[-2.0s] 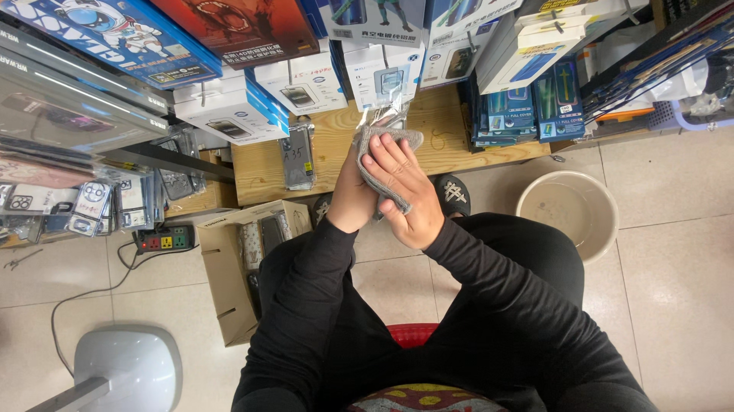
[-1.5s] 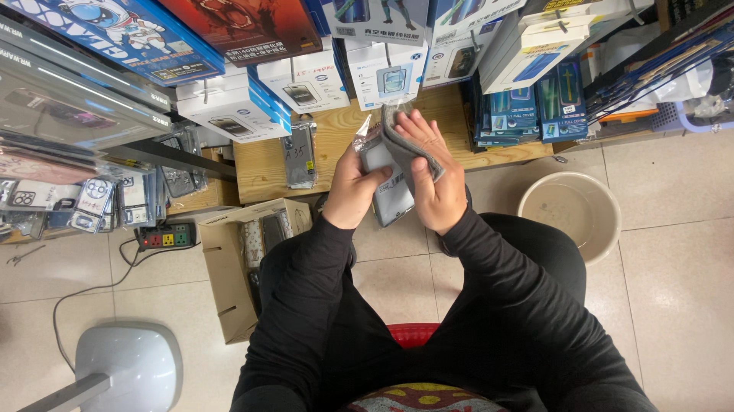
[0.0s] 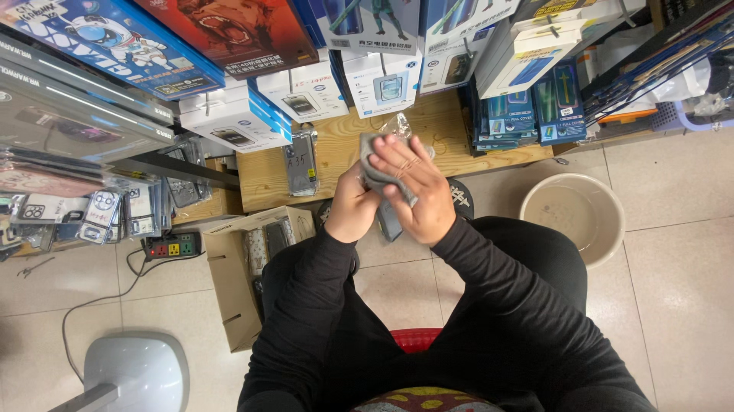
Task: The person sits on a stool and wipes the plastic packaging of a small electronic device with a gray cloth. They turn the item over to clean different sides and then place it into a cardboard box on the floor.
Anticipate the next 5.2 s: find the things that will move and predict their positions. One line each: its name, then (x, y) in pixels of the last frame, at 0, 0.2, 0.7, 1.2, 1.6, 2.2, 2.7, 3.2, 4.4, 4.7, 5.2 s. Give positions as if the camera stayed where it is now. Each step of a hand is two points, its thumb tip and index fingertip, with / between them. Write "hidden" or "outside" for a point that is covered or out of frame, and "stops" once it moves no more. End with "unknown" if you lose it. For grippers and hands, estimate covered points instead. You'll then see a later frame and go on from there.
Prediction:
gray cleaning cloth: (384, 166) (408, 146) (402, 147) (395, 154) (396, 149) (402, 151) (392, 159) (396, 170) (431, 144) (385, 169) (393, 149)
bagged gray phone case with round camera ring: (390, 189) (389, 194) (386, 184) (383, 190) (386, 191) (389, 198) (393, 200) (392, 213) (384, 203) (390, 199) (398, 206)
left hand: (386, 183)/(398, 164) (398, 185)/(397, 152) (388, 183)/(382, 121) (391, 187)/(386, 132) (398, 185)/(387, 130) (397, 179)/(388, 123) (385, 185)/(382, 129) (391, 195)/(407, 157) (373, 183)/(366, 126) (376, 181)/(371, 123) (395, 195)/(391, 142)
right hand: (386, 190)/(370, 156) (408, 154)/(399, 126) (402, 183)/(391, 140) (384, 184)/(379, 142) (396, 166)/(387, 131) (386, 182)/(380, 139) (397, 194)/(372, 164) (393, 210)/(362, 186) (447, 134)/(422, 124) (385, 206)/(363, 161) (404, 159)/(387, 129)

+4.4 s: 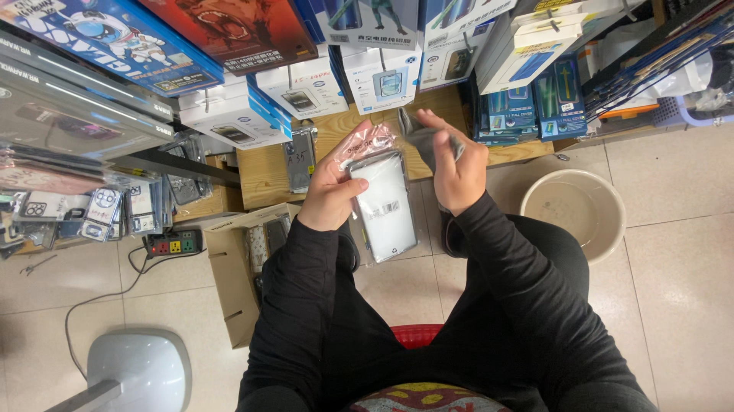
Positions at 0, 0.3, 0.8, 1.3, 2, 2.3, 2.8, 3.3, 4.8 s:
gray cleaning cloth: (429, 142) (382, 167) (390, 147) (420, 134) (431, 136) (384, 156) (390, 156) (404, 145) (385, 165)
bagged gray phone case with round camera ring: (382, 201) (388, 197) (397, 204) (383, 182) (388, 199) (388, 203) (392, 214) (382, 212) (385, 132)
left hand: (371, 181)/(364, 124) (374, 180)/(368, 121) (393, 193)/(389, 140) (370, 180)/(362, 120) (377, 189)/(376, 129) (384, 179)/(384, 136) (386, 197)/(405, 170) (367, 184)/(361, 124) (342, 138)/(382, 134)
right hand: (444, 131)/(419, 122) (383, 204)/(361, 160) (402, 157)/(384, 127) (418, 150)/(400, 114) (451, 130)/(436, 122) (376, 193)/(358, 157) (386, 197)/(356, 171) (418, 153)/(395, 147) (360, 210)/(355, 159)

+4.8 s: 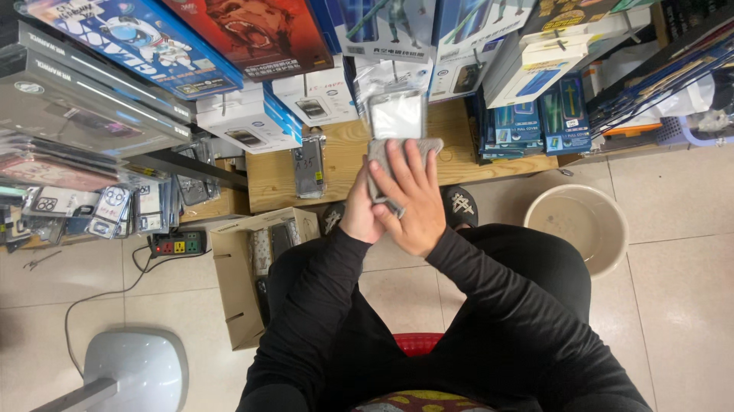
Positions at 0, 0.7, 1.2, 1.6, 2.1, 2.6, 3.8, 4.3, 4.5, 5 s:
gray cleaning cloth: (398, 169) (478, 119) (400, 167) (454, 132) (453, 140) (421, 152) (403, 144) (388, 186) (403, 172) (461, 124)
bagged gray phone case with round camera ring: (398, 137) (434, 174) (400, 137) (436, 184) (369, 133) (395, 145) (397, 169) (379, 140) (403, 143) (441, 189)
left hand: (357, 141)/(395, 140) (424, 189)/(433, 150) (386, 155)/(405, 136) (438, 194)/(444, 156) (361, 151)/(352, 120) (390, 166)/(391, 134) (382, 158)/(406, 143) (362, 150)/(386, 134) (385, 165)/(403, 143) (442, 201)/(452, 166)
right hand: (371, 212)/(369, 163) (513, 111)/(503, 120) (380, 203)/(379, 156) (460, 138)/(455, 93) (464, 150)/(447, 116) (419, 167)/(418, 127) (410, 180)/(382, 143) (379, 228)/(367, 179) (400, 201)/(390, 154) (481, 126)/(463, 92)

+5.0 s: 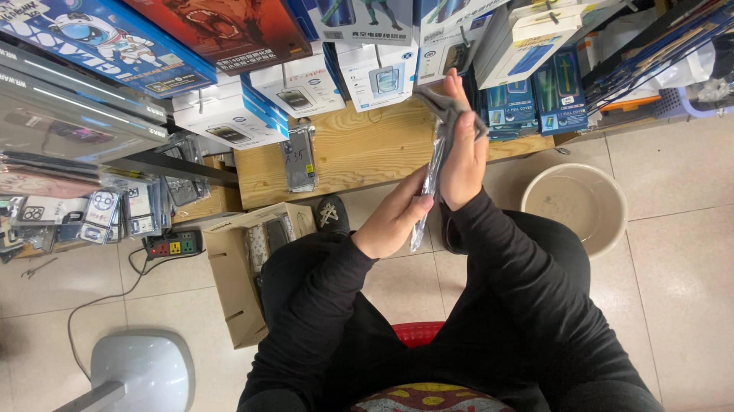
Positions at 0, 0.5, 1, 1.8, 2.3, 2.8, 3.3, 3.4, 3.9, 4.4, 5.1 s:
gray cleaning cloth: (447, 114) (423, 137) (429, 141) (386, 186) (401, 160) (383, 192) (422, 139) (420, 139) (454, 134) (390, 166) (423, 141)
bagged gray phone case with round camera ring: (430, 183) (400, 185) (357, 145) (332, 146) (335, 146) (300, 141) (380, 177) (383, 167) (379, 149) (351, 147) (363, 156)
left hand: (431, 196)/(442, 158) (406, 188)/(416, 151) (345, 160)/(358, 117) (369, 145)/(370, 155) (374, 154)/(358, 138) (336, 151)/(324, 141) (402, 167)/(398, 165) (401, 166)/(398, 164) (395, 174)/(388, 174) (364, 151)/(352, 122) (348, 147)/(371, 122)
right hand: (468, 116)/(449, 80) (445, 159)/(413, 109) (447, 125)/(436, 124) (384, 189)/(389, 154) (395, 174)/(395, 136) (400, 166)/(389, 169) (434, 140)/(413, 113) (436, 143)/(410, 117) (500, 98)/(481, 94) (387, 180)/(379, 144) (447, 135)/(413, 113)

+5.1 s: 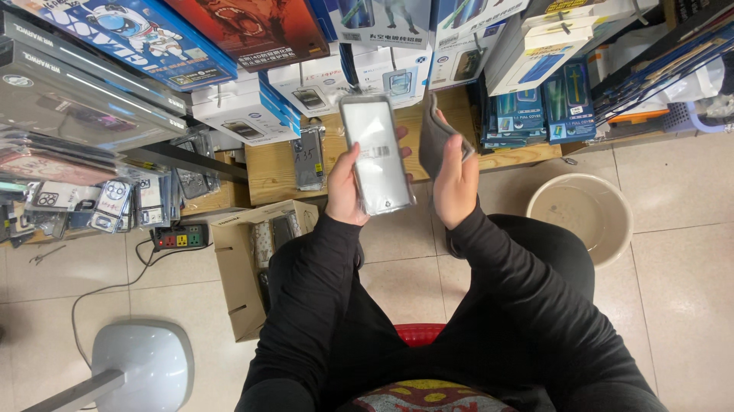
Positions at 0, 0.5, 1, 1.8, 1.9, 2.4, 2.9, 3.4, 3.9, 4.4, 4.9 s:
gray cleaning cloth: (436, 140) (403, 159) (414, 179) (457, 143) (472, 124) (395, 157) (387, 197) (412, 198) (645, 138) (615, 207) (519, 210)
bagged gray phone case with round camera ring: (376, 153) (394, 165) (361, 150) (410, 157) (398, 154) (391, 139) (305, 115) (377, 138) (414, 60) (272, 132) (301, 148)
left hand: (362, 143)/(385, 121) (384, 147)/(408, 130) (342, 130)/(348, 117) (406, 166)/(378, 118) (399, 157)/(399, 136) (357, 148)/(383, 132) (293, 141)/(268, 110) (386, 171)/(386, 162) (401, 80)/(388, 41) (261, 145)/(259, 134) (281, 155)/(283, 145)
right hand: (460, 134)/(427, 112) (394, 188)/(385, 141) (421, 166)/(390, 149) (479, 111)/(462, 104) (486, 92)/(477, 82) (370, 204)/(360, 159) (398, 185)/(391, 189) (425, 159)/(412, 158) (729, 151)/(703, 109) (682, 212)/(653, 178) (564, 208)/(561, 211)

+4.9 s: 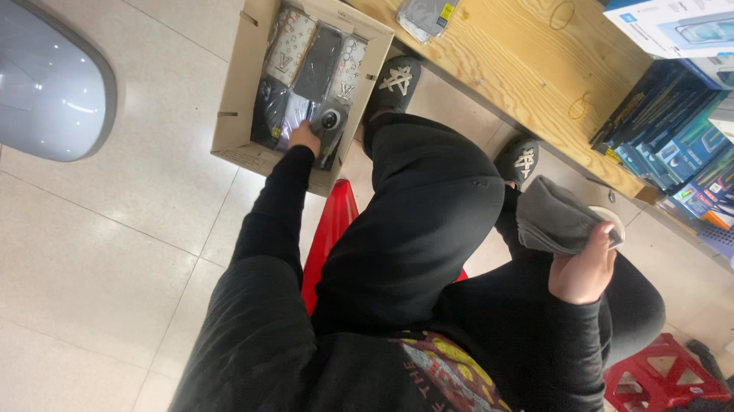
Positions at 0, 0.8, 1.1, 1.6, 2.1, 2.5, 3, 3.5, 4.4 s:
gray cleaning cloth: (560, 220) (491, 199) (431, 180) (413, 155) (409, 159) (414, 160) (422, 168) (423, 171) (401, 219)
bagged gray phone case with round camera ring: (328, 133) (317, 215) (317, 215) hidden hidden hidden hidden hidden hidden
left hand: (307, 138)/(310, 128) (306, 185)/(295, 170) (431, 176)/(418, 158) (403, 154)/(396, 149) (400, 149)/(396, 153) (402, 155)/(390, 159) (401, 158)/(392, 162) (410, 160)/(402, 150) (416, 180)/(411, 174)
right hand: (614, 224)/(604, 225) (529, 184)/(504, 187) (464, 147)/(452, 154) (447, 153)/(455, 128) (443, 169)/(446, 151) (455, 167)/(457, 160) (466, 159)/(466, 149) (465, 155)/(466, 137) (399, 204)/(394, 198)

